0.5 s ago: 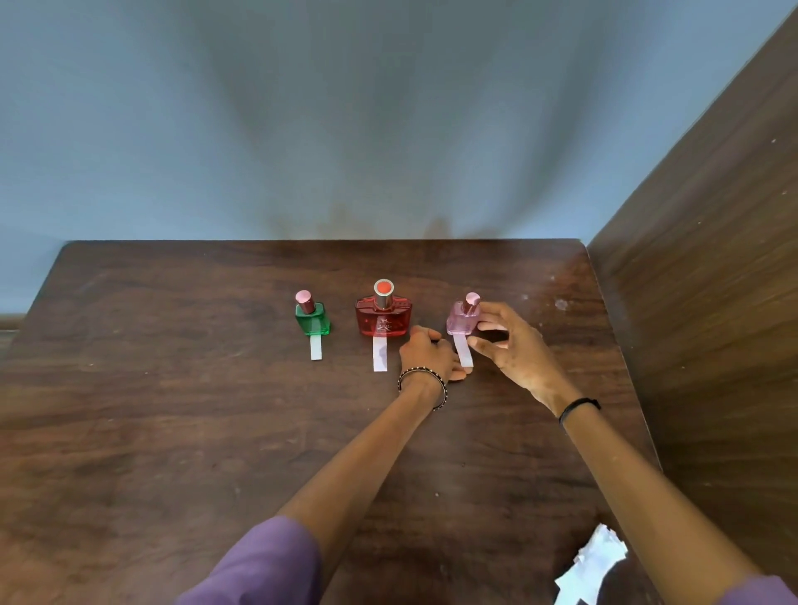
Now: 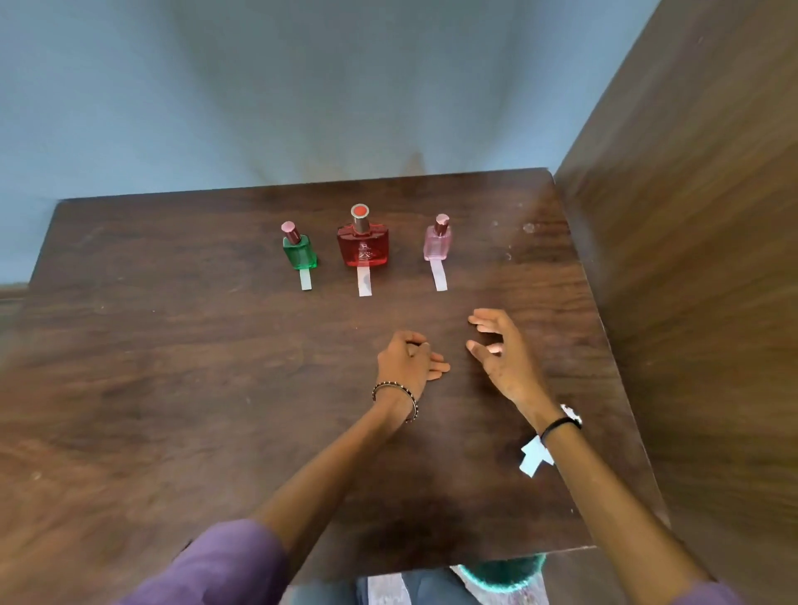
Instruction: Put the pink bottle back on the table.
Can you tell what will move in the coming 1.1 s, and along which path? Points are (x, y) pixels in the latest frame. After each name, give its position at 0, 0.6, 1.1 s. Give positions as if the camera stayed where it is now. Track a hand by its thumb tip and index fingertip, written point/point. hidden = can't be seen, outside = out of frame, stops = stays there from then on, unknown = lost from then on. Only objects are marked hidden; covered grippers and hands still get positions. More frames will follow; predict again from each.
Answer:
bunch of white paper strips: (545, 443) (546, 437) (560, 427)
left hand: (422, 347)/(424, 342) (473, 449)/(489, 441) (531, 469)/(537, 417)
right hand: (471, 346)/(473, 315) (540, 443)/(551, 432) (562, 456)/(567, 441)

